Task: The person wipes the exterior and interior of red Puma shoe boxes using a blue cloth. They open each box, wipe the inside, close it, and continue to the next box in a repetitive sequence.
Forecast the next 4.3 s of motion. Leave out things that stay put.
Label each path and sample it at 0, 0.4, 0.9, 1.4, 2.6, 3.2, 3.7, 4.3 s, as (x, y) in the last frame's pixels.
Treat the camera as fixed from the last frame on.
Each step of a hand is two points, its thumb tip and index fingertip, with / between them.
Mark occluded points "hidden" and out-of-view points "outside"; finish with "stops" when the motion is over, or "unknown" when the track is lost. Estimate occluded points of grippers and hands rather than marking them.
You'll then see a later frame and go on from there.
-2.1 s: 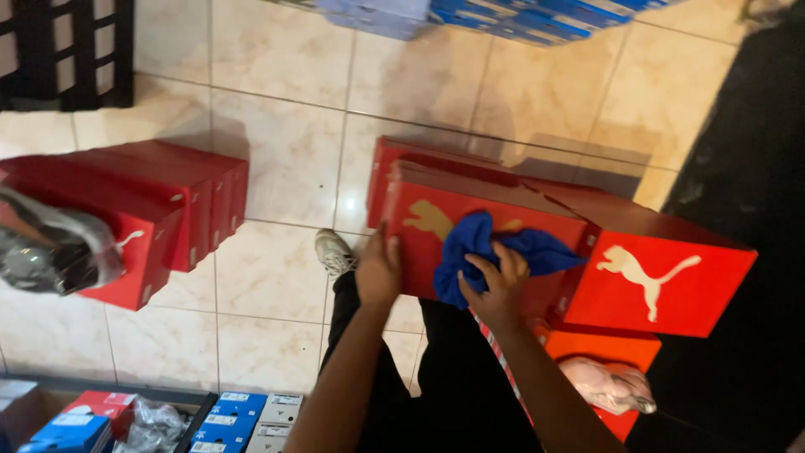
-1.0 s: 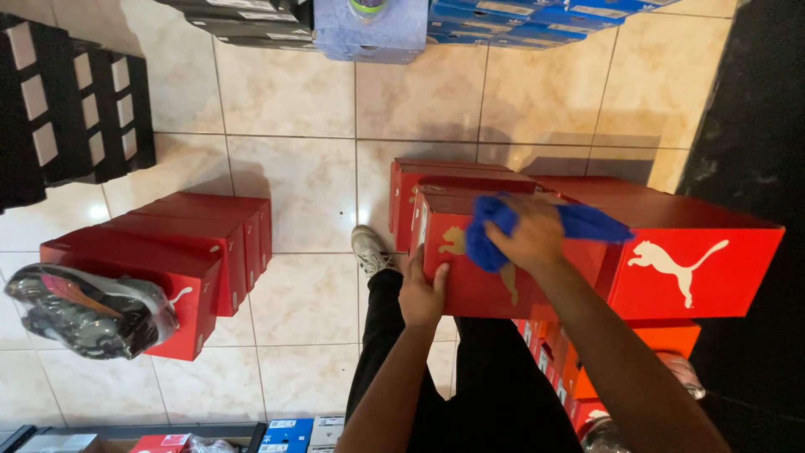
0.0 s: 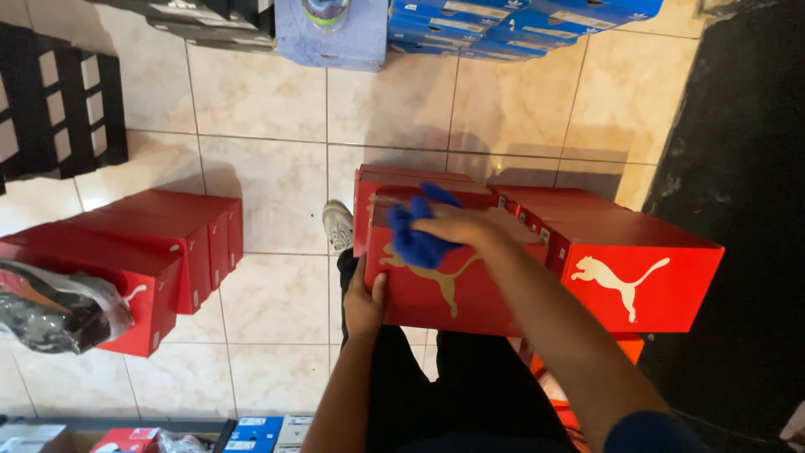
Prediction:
blue cloth: (418, 230) (458, 217) (514, 270) (431, 275) (486, 337) (416, 384) (352, 291) (355, 269)
red Puma shoe box with gold logo: (453, 274) (454, 268) (462, 267) (466, 269) (465, 276) (473, 281) (458, 285) (458, 274)
left hand: (383, 274)/(363, 253) (389, 269)/(369, 248) (388, 269)/(370, 248) (378, 268)/(376, 247) (402, 278)/(376, 257) (400, 327)/(381, 290) (355, 301)/(353, 292) (367, 275)/(368, 280)
right hand: (406, 226)/(410, 221) (447, 209)/(454, 209) (478, 308)/(477, 271) (412, 330)/(400, 287) (477, 329)/(474, 324) (430, 365)/(428, 361) (508, 291)/(562, 268) (486, 282)/(541, 257)

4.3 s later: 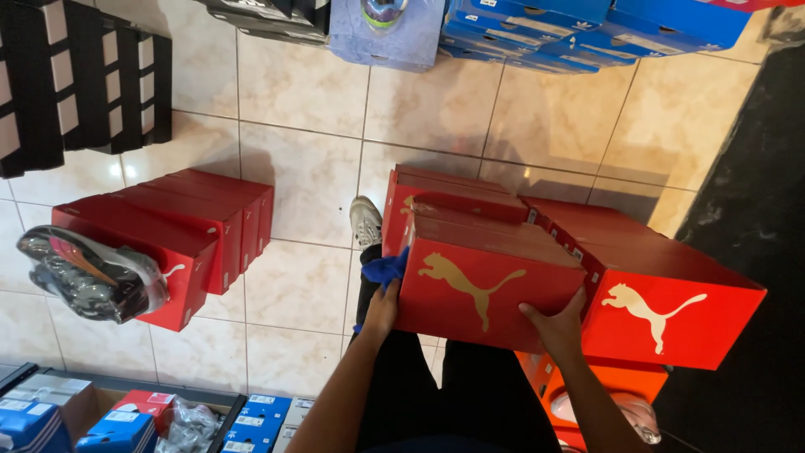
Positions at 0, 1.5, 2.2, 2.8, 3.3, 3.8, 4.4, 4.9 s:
blue cloth: (385, 268) (483, 217) (426, 182) (439, 187) (534, 227) (378, 377) (387, 319) (518, 328)
red Puma shoe box with gold logo: (488, 287) (466, 254) (470, 250) (465, 252) (465, 250) (464, 279) (457, 290) (548, 281)
left hand: (397, 276)/(395, 280) (537, 215)/(540, 194) (451, 170)/(451, 160) (469, 185)/(471, 175) (590, 231)/(591, 223) (371, 353)/(382, 353) (402, 281)/(397, 283) (526, 272)/(516, 284)
right hand: (517, 299)/(575, 281) (555, 260)/(563, 244) (554, 255)/(565, 240) (556, 258)/(568, 241) (556, 269)/(567, 255) (614, 315)/(588, 284) (535, 292)/(540, 281) (710, 301)/(701, 279)

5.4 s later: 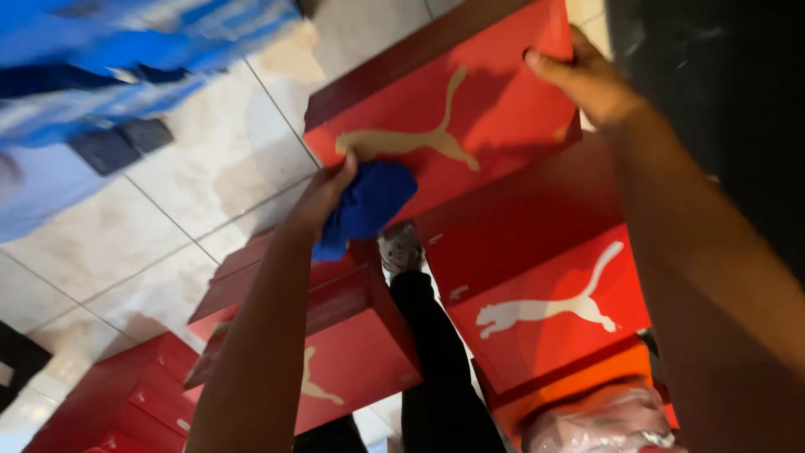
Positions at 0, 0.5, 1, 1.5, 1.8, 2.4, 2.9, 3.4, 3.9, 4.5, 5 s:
blue cloth: (367, 201) (382, 186) (401, 190) (379, 200) (337, 304) (255, 430) (293, 378) (330, 353) (284, 368) (254, 449) (283, 437)
red Puma shoe box with gold logo: (447, 120) (445, 137) (447, 138) (430, 134) (420, 153) stops
red Puma shoe box with gold logo: (330, 359) (330, 359) (330, 359) (330, 359) (330, 359) (337, 374) (337, 372) (352, 368) (343, 374) stops
left hand: (347, 160)/(363, 170) (367, 153)/(376, 164) (387, 166)/(382, 165) (376, 171)/(365, 161) (312, 290)/(323, 269) (212, 452)/(219, 421) (236, 426)/(222, 414) (244, 422)/(233, 409) (241, 423)/(232, 410) (231, 428)/(229, 411) (214, 434)/(230, 411)
right hand: (534, 63)/(534, 32) (478, 102)/(481, 83) (489, 126)/(495, 78) (456, 122)/(453, 89) (322, 331)/(321, 252) outside/(247, 430) (277, 372)/(282, 356) (304, 357)/(319, 339) (265, 382)/(278, 354) outside outside

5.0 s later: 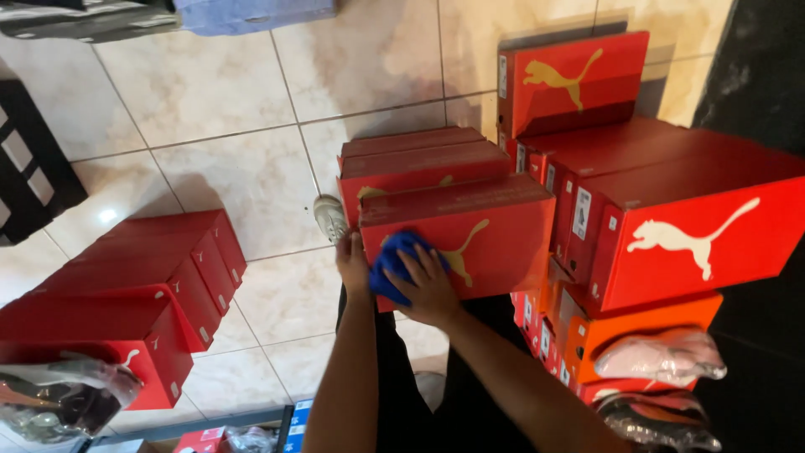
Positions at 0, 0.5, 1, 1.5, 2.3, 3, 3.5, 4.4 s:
blue cloth: (402, 267) (455, 248) (487, 208) (500, 187) (490, 197) (391, 229) (447, 246) (544, 211)
red Puma shoe box with gold logo: (455, 243) (493, 233) (450, 241) (449, 244) (452, 250) (459, 235) (503, 236) (456, 236)
left hand: (355, 233)/(361, 225) (420, 248)/(400, 230) (386, 252)/(366, 243) (371, 248)/(357, 240) (377, 247)/(359, 232) (366, 246)/(362, 228) (417, 226)/(399, 215) (367, 224)/(357, 213)
right hand: (393, 298)/(386, 272) (450, 277)/(447, 248) (471, 238)/(480, 206) (492, 178)/(501, 181) (492, 208)/(502, 191) (382, 254)/(394, 222) (427, 277)/(435, 245) (523, 220)/(534, 204)

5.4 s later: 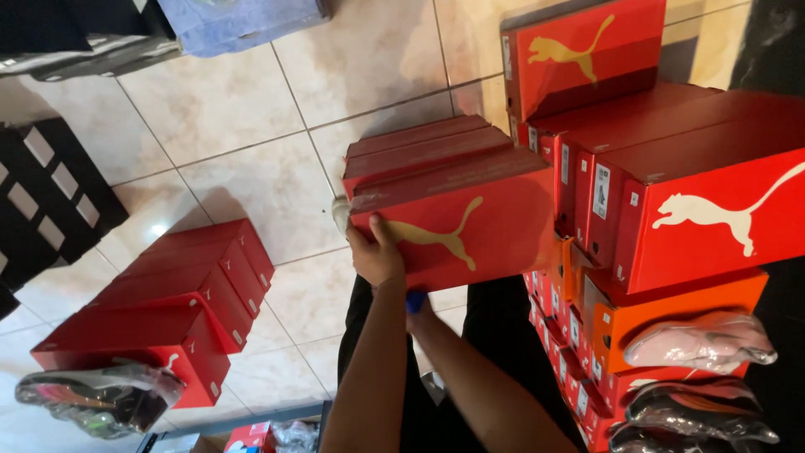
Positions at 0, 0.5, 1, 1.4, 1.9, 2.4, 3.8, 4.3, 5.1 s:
blue cloth: (416, 301) (362, 297) (383, 346) (339, 269) (350, 233) (346, 347) (410, 135) (312, 141) (306, 141)
red Puma shoe box with gold logo: (453, 226) (444, 233) (413, 258) (411, 259) (429, 247) (454, 256) (408, 189) (408, 186) (414, 197)
left hand: (374, 218)/(355, 218) (367, 222)/(347, 221) (371, 346)/(340, 305) (333, 274)/(325, 264) (347, 247)/(356, 242) (328, 362)/(333, 340) (451, 152)/(450, 147) (344, 152)/(345, 145) (316, 180)/(317, 167)
right hand: (491, 286)/(483, 258) (427, 300)/(428, 275) (407, 317)/(402, 298) (475, 258)/(521, 220) (473, 261)/(534, 216) (610, 221)/(588, 202) (504, 179)/(517, 145) (501, 178)/(520, 145) (503, 181)/(520, 151)

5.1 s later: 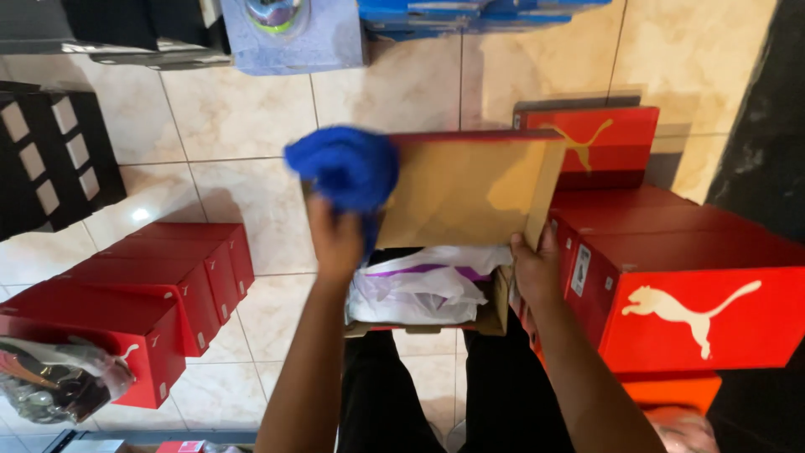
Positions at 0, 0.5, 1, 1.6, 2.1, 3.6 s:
blue cloth: (345, 170) (295, 345) (318, 338) (510, 239) (553, 199) (474, 240)
red Puma shoe box with gold logo: (428, 237) (431, 300) (421, 289) (636, 167) (691, 132) (609, 131)
left hand: (345, 205)/(349, 194) (276, 327)/(263, 319) (365, 300)/(347, 291) (565, 186)/(524, 187) (602, 148)/(590, 148) (423, 242)/(425, 223)
right hand: (510, 237)/(529, 212) (518, 278)/(525, 245) (476, 280)/(497, 260) (717, 140)/(712, 155) (762, 118)/(754, 128) (486, 256)/(513, 230)

